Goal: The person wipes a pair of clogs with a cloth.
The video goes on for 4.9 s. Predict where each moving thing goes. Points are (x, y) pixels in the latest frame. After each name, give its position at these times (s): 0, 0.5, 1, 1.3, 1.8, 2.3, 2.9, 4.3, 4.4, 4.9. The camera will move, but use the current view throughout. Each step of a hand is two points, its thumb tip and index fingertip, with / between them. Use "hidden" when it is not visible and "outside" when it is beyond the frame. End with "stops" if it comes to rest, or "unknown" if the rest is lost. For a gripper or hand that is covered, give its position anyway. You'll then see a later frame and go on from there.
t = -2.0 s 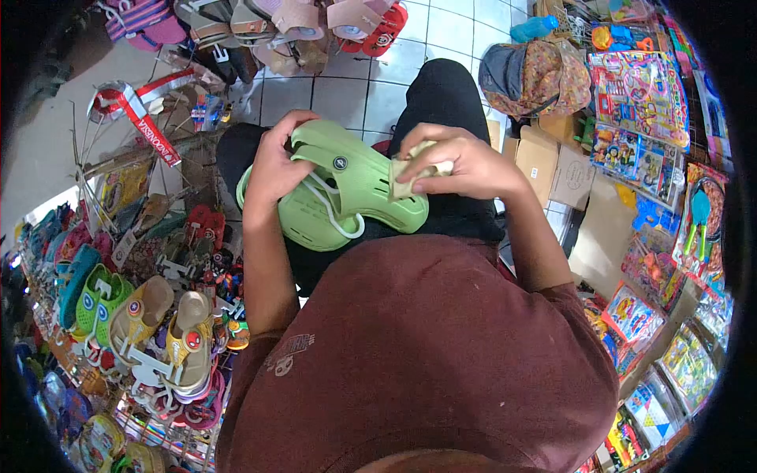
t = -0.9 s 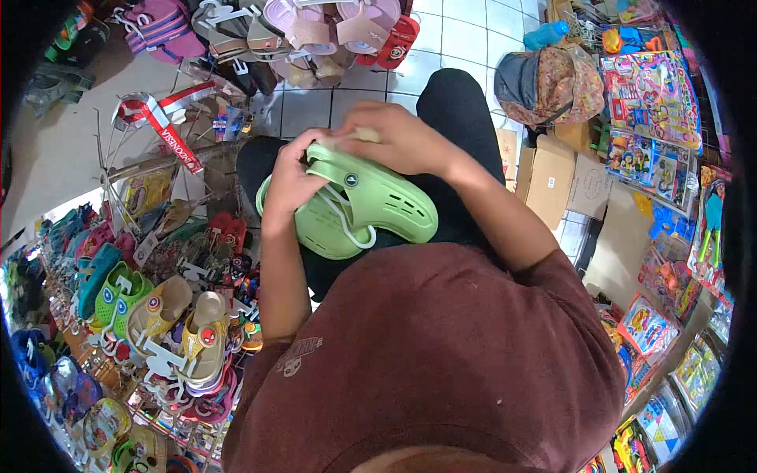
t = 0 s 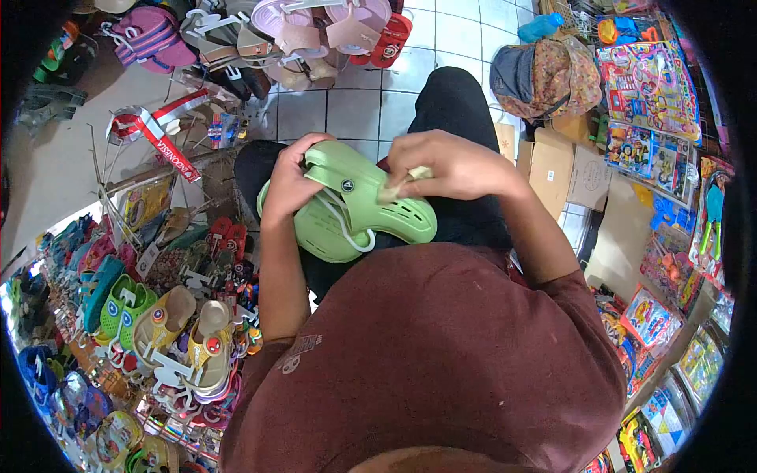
pair of light green clogs on a white hanger: (347, 202) (348, 205) (328, 206) (309, 225) (287, 232) (282, 255) (293, 258) (306, 244) (309, 251) (322, 261)
pale yellow cloth: (400, 183) (389, 176) (402, 132) (255, 170) (319, 279) (276, 234) (242, 217) (244, 202) (263, 212) (273, 183)
left hand: (338, 174)/(334, 144) (335, 178)/(333, 148) (293, 176)/(281, 141) (248, 173)/(249, 147) (234, 186)/(251, 155) (225, 211)/(235, 187) (226, 205)/(236, 174) (249, 177)/(260, 151) (249, 177)/(259, 151) (251, 169)/(262, 144)
right hand: (401, 195)/(395, 186) (383, 192)/(382, 181) (409, 96)/(382, 84) (261, 188)/(241, 163) (337, 282)/(296, 272) (307, 278)/(277, 292) (263, 235)/(226, 243) (272, 225)/(244, 237) (276, 238)/(249, 251) (282, 259)/(265, 256)

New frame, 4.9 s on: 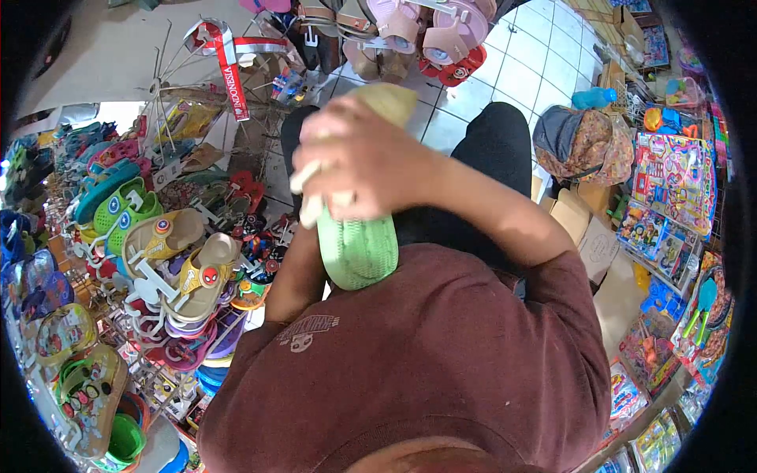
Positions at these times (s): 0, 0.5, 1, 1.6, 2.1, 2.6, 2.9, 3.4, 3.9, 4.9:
pair of light green clogs on a white hanger: (354, 228) (343, 183) (350, 179) (342, 202) (328, 202) (318, 207) (316, 206) (316, 215) (337, 194) (369, 171)
pale yellow cloth: (355, 130) (345, 171) (339, 186) (321, 112) (394, 216) (373, 208) (406, 167) (381, 204) (405, 160) (432, 175)
left hand: (323, 117)/(337, 102) (318, 132)/(335, 114) (313, 130)/(331, 113) (315, 129)/(333, 114) (291, 156)/(312, 138) (284, 162)/(304, 147) (282, 157)/(301, 142) (273, 185)/(291, 168) (301, 124)/(307, 126) (323, 150)/(316, 167)
right hand: (333, 202)/(318, 193) (342, 277)/(334, 265) (338, 286)/(328, 277) (334, 127)/(328, 119) (379, 217)/(389, 225) (352, 198)/(354, 204) (385, 160)/(369, 149) (381, 221)/(357, 207) (400, 135)/(386, 141) (405, 148)/(390, 137)

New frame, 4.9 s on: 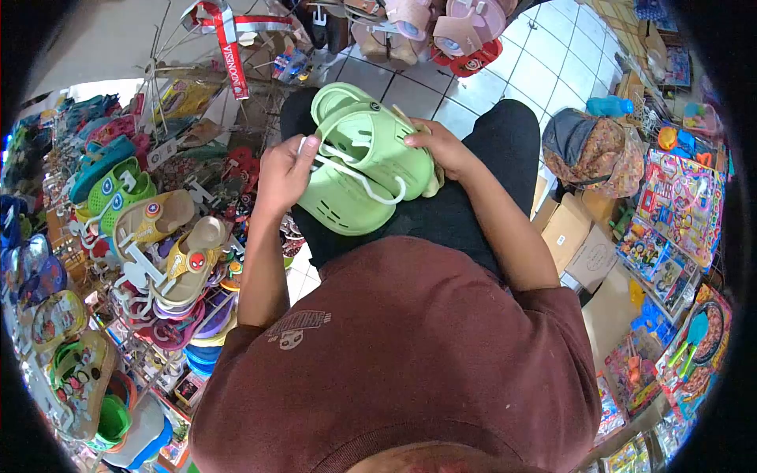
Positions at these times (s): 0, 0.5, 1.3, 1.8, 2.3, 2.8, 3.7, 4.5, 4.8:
pair of light green clogs on a white hanger: (364, 162) (368, 169) (368, 183) (371, 181) (370, 169) (339, 122) (402, 166) (362, 181) (363, 183)
pale yellow cloth: (431, 171) (434, 181) (448, 185) (431, 107) (420, 172) (384, 135) (406, 84) (407, 189) (455, 133)
left hand: (316, 139)/(310, 155) (346, 183)/(318, 163) (331, 167)/(315, 119) (362, 159)/(349, 133) (354, 152)/(329, 130) (361, 184)/(329, 62) (376, 134)/(372, 97) (349, 147)/(355, 110) (348, 149)/(358, 113)
right hand: (404, 141)/(390, 127) (405, 132)/(387, 136) (402, 138)/(393, 147) (412, 104)/(425, 99) (396, 173)/(418, 174) (375, 153)/(367, 123) (393, 115)/(394, 82) (432, 207)/(407, 187) (452, 149)/(433, 112)

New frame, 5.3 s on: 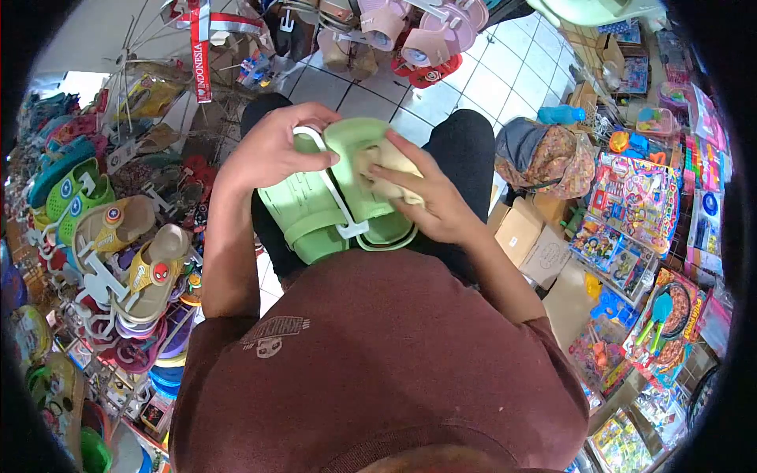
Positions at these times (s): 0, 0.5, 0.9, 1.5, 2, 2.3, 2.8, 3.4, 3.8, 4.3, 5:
pair of light green clogs on a white hanger: (337, 193) (371, 222) (377, 217) (386, 247) (384, 250) (391, 231) (385, 228) (380, 230) (374, 219) (377, 218) (320, 217)
pale yellow cloth: (392, 173) (371, 165) (431, 180) (387, 213) (385, 216) (384, 178) (375, 193) (373, 194) (437, 157) (426, 195) (341, 161)
left hand: (332, 161)/(338, 126) (364, 223)/(364, 157) (364, 228)/(374, 171) (360, 289)/(379, 249) (348, 281)/(376, 230) (360, 273)/(379, 226) (364, 264)/(361, 218) (357, 268)/(353, 222) (355, 257)/(347, 206) (363, 254)/(365, 206) (322, 170)/(299, 138)
right hand: (396, 202)/(373, 172) (402, 199)/(366, 159) (427, 220)/(413, 176) (409, 223)/(379, 206) (423, 221)/(373, 204) (393, 176)/(378, 182) (393, 199)/(365, 192) (388, 199)/(363, 192) (458, 188)/(418, 146) (433, 230)/(406, 187) (358, 191)/(353, 155)

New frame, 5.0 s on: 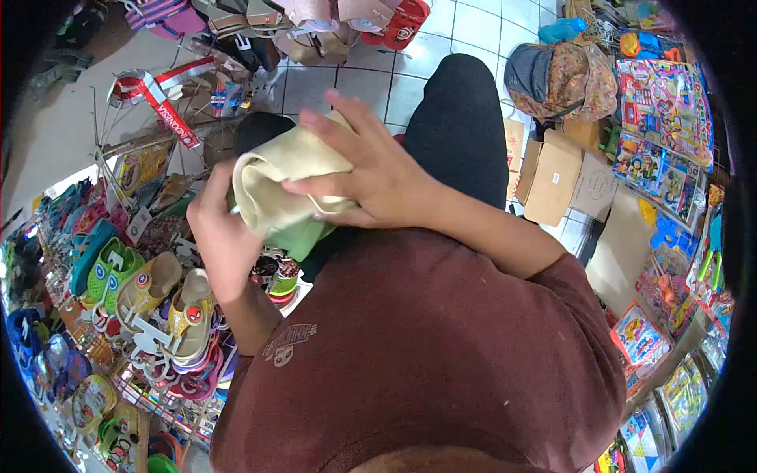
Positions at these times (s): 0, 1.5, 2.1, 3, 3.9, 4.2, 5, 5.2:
pair of light green clogs on a white hanger: (296, 234) (332, 196) (326, 191) (309, 183) (292, 186) (295, 187) (305, 195) (308, 202)
pale yellow cloth: (290, 177) (265, 162) (260, 144) (362, 130) (328, 156) (328, 151) (317, 130) (311, 131)
left hand: (283, 189)/(249, 169) (284, 158)/(291, 147) (282, 155)/(293, 147) (257, 161)/(257, 148) (266, 180)/(256, 153) (296, 175)/(271, 145) (318, 190)/(282, 161) (315, 187)/(284, 169)
right hand: (323, 197)/(295, 168) (303, 152)/(273, 154) (295, 142)/(273, 144) (356, 141)/(354, 129) (331, 185)/(325, 151) (336, 182)/(327, 153) (331, 158)/(314, 133) (327, 158)/(309, 132)

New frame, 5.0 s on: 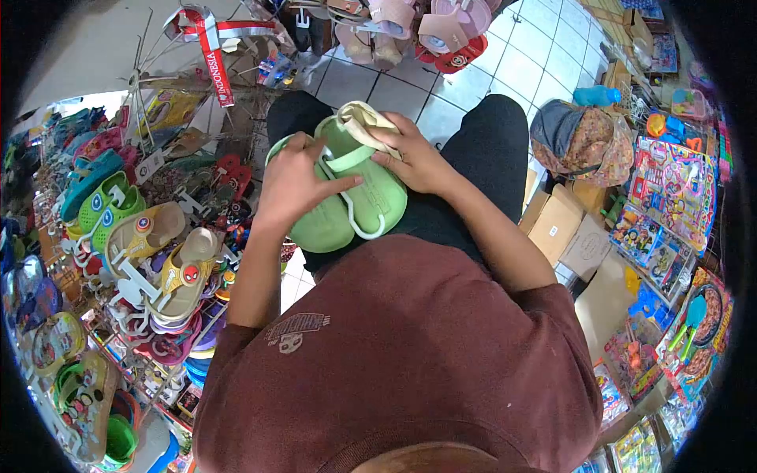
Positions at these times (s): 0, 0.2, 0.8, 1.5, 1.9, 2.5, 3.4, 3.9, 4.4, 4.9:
pair of light green clogs on a white hanger: (339, 186) (341, 192) (334, 191) (333, 192) (327, 189) (329, 190) (342, 192) (327, 200) (322, 200) (325, 193)
pale yellow cloth: (368, 127) (362, 127) (385, 162) (398, 201) (385, 187) (400, 160) (418, 187) (396, 216) (327, 139) (416, 121)
left hand: (356, 184)/(325, 146) (354, 180)/(325, 154) (350, 215)/(349, 143) (369, 230)/(349, 148) (349, 235)/(347, 151) (338, 237)/(348, 152) (347, 188)/(329, 182) (333, 195)/(322, 190) (340, 187)/(317, 187) (362, 213)/(336, 198)
right hand: (373, 158)/(364, 129) (370, 156)/(359, 127) (396, 192)/(369, 151) (417, 222)/(383, 215) (389, 217)/(361, 207) (371, 220)/(359, 211) (438, 198)/(408, 197) (420, 224)/(388, 232) (326, 140)/(316, 133) (411, 126)/(400, 102)

